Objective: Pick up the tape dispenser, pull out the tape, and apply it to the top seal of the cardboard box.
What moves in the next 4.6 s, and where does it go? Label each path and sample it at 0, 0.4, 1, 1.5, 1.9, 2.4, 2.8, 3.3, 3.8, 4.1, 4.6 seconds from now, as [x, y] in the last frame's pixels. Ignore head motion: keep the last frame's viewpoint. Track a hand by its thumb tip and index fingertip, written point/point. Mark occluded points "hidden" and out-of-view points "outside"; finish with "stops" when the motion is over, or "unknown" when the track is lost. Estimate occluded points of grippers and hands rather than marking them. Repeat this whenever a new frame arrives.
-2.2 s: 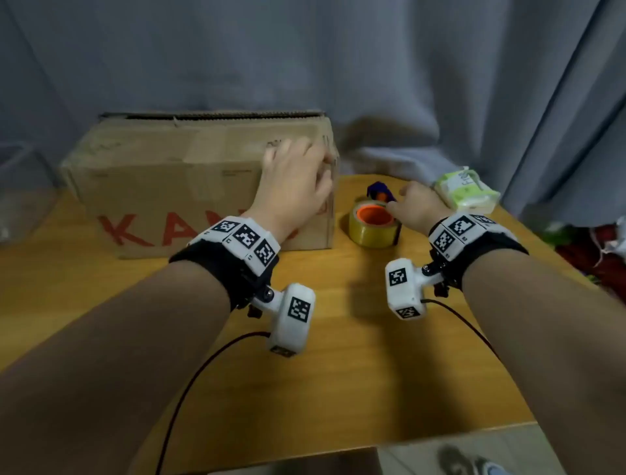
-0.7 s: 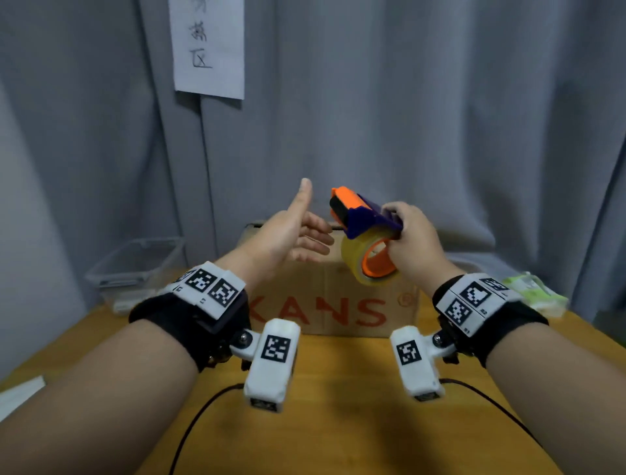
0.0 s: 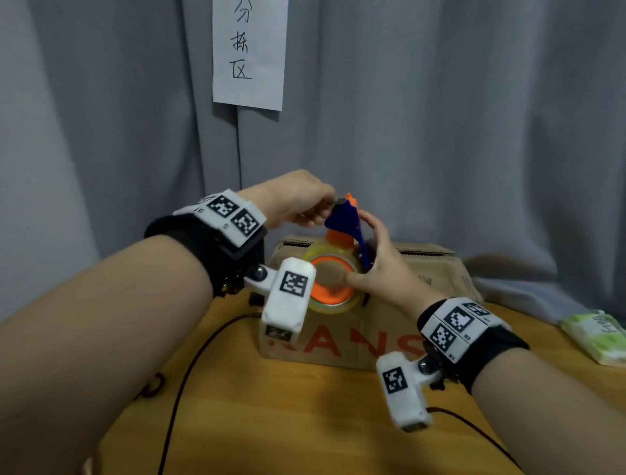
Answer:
blue and orange tape dispenser with tape roll: [338, 260] [343, 230] [344, 228] [339, 229] [347, 244] [388, 263] [363, 267] [362, 263] [363, 271] [360, 275] [357, 278]
left hand: [333, 199]/[334, 208] [297, 195]/[290, 210] [271, 214]/[255, 214] [296, 252]/[280, 239] [304, 267]/[285, 253] [304, 263]/[282, 262] [254, 264]/[256, 273] [268, 271]/[258, 288] [266, 275]/[258, 294] [275, 280]/[264, 297] [281, 292]/[263, 314]
right hand: [340, 271]/[356, 215] [332, 235]/[334, 176] [337, 226]/[327, 196] [318, 225]/[330, 202] [327, 241]/[332, 218] [369, 257]/[380, 219] [346, 272]/[339, 232] [349, 262]/[329, 237] [349, 270]/[328, 246] [344, 272]/[325, 249] [340, 276]/[324, 252]

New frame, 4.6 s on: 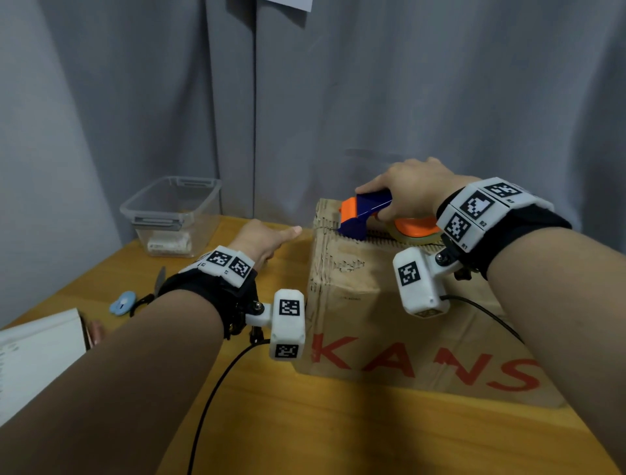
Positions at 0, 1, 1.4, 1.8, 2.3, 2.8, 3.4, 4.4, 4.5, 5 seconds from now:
blue and orange tape dispenser with tape roll: [387, 215] [388, 215] [387, 217] [388, 217] [392, 213] [382, 211] [411, 205] [437, 221] [437, 220] [399, 219]
left hand: [300, 226]/[280, 247] [325, 169]/[323, 194] [318, 188]/[356, 217] unknown
right hand: [369, 213]/[352, 185] [367, 216]/[352, 187] [369, 218]/[353, 189] [369, 218]/[354, 191] [370, 219]/[355, 189] [364, 220]/[350, 184] [400, 213]/[377, 181] [421, 228]/[400, 197] [421, 227]/[400, 197] [387, 221]/[372, 195]

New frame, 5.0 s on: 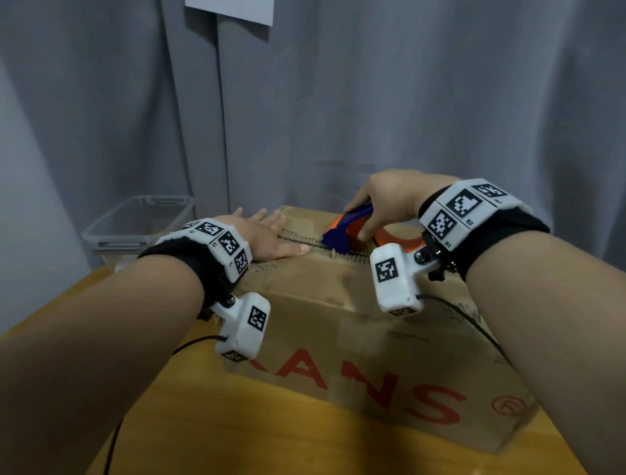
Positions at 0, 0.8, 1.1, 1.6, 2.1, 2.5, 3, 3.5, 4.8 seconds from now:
blue and orange tape dispenser with tape roll: [370, 231] [435, 242] [426, 245] [426, 245] [438, 240] [460, 232] [468, 254] [472, 253] [414, 230]
left hand: [306, 246]/[283, 216] [343, 261]/[317, 229] [371, 273]/[354, 245] [380, 273]/[354, 240] [380, 270]/[358, 237] [378, 270]/[353, 236] [424, 284]/[397, 251] [384, 267]/[353, 236] [358, 259]/[335, 239]
right hand: [358, 235]/[342, 208] [416, 245]/[395, 217] [408, 249]/[388, 222] [405, 248]/[389, 220] [415, 240]/[403, 212] [440, 236]/[426, 208] [444, 255]/[432, 234] [451, 263]/[433, 223] [445, 211]/[449, 189]

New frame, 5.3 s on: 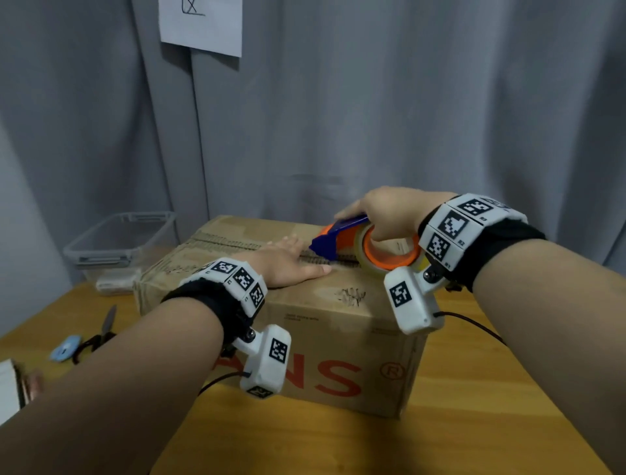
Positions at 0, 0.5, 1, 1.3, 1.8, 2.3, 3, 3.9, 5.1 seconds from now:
blue and orange tape dispenser with tape roll: [370, 243] [406, 241] [400, 247] [404, 246] [458, 246] [452, 262] [449, 279] [456, 252] [405, 340]
cardboard box with red lettering: [286, 311] [286, 311] [286, 311] [286, 311] [286, 311] [286, 311] [287, 307] [287, 289] [290, 312]
left hand: [329, 268]/[306, 238] [331, 268]/[302, 239] [316, 267]/[298, 245] [360, 275]/[332, 245] [367, 276]/[341, 247] [352, 265]/[338, 249] [413, 311]/[386, 261] [385, 290]/[354, 250] [332, 313]/[360, 268]
right hand: [374, 229]/[336, 215] [413, 220]/[366, 219] [408, 232]/[368, 226] [408, 231]/[369, 223] [454, 234]/[409, 218] [461, 252]/[417, 232] [454, 271]/[424, 235] [455, 244]/[418, 223] [407, 333]/[394, 273]

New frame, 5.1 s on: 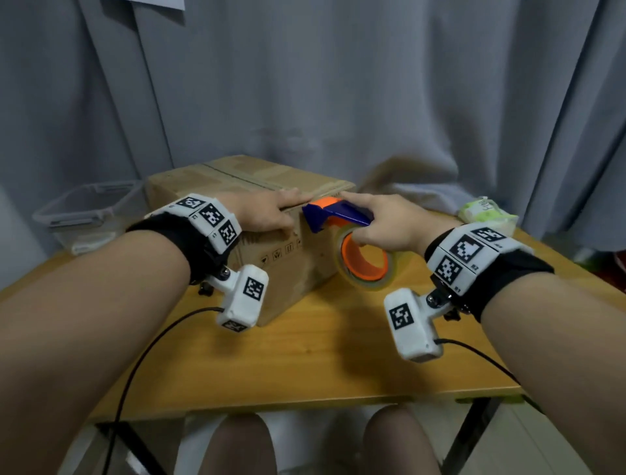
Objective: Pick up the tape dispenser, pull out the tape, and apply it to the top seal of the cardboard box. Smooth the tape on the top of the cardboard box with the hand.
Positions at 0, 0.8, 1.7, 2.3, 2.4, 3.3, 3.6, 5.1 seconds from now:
blue and orange tape dispenser with tape roll: [352, 241] [369, 387] [336, 349] [348, 376] [353, 364] [369, 312] [348, 300] [348, 300]
cardboard box with red lettering: [252, 230] [253, 237] [248, 240] [248, 240] [248, 240] [278, 241] [282, 239] [279, 232]
left hand: [290, 229]/[313, 191] [292, 227]/[308, 191] [292, 244]/[295, 239] [296, 234]/[301, 230] [298, 225]/[305, 212] [291, 246]/[262, 223] [285, 242]/[268, 210] [301, 198]/[289, 211]
right hand: [351, 232]/[339, 188] [382, 280]/[372, 225] [340, 279]/[334, 244] [354, 304]/[355, 288] [361, 293]/[354, 267] [400, 263]/[402, 278] [404, 254]/[418, 238] [302, 250]/[317, 256]

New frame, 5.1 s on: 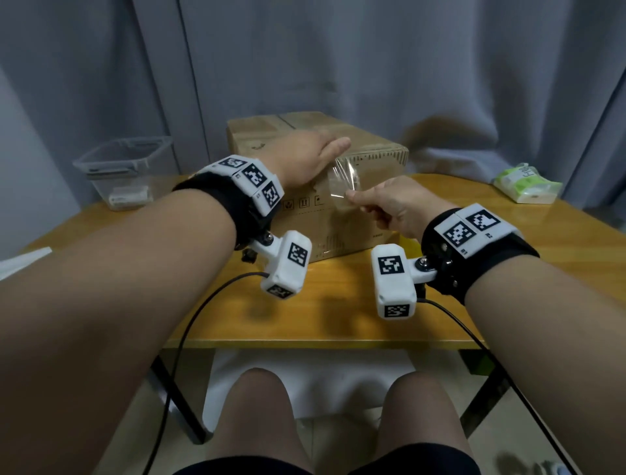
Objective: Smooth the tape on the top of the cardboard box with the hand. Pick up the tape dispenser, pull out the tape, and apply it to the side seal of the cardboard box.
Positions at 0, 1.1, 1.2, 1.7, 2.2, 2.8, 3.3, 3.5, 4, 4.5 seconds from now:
blue and orange tape dispenser with tape roll: [411, 247] [411, 247] [411, 247] [411, 247] [411, 247] [411, 247] [411, 247] [411, 247] [425, 239] [456, 171]
left hand: [345, 140]/[329, 157] [342, 148]/[336, 149] [341, 149]/[338, 145] [344, 159]/[341, 140] [346, 183]/[331, 149] [342, 167]/[332, 153] [343, 154]/[335, 154] [342, 155]/[338, 154] [369, 169]/[344, 143] [365, 178]/[346, 150]
right hand: [343, 197]/[358, 202] [346, 158]/[369, 185] [337, 182]/[353, 206] [333, 207]/[349, 223] [359, 180]/[373, 195] [340, 186]/[338, 148] [352, 191]/[341, 141] [390, 163]/[382, 123] [444, 233]/[450, 239] [461, 176]/[482, 175]

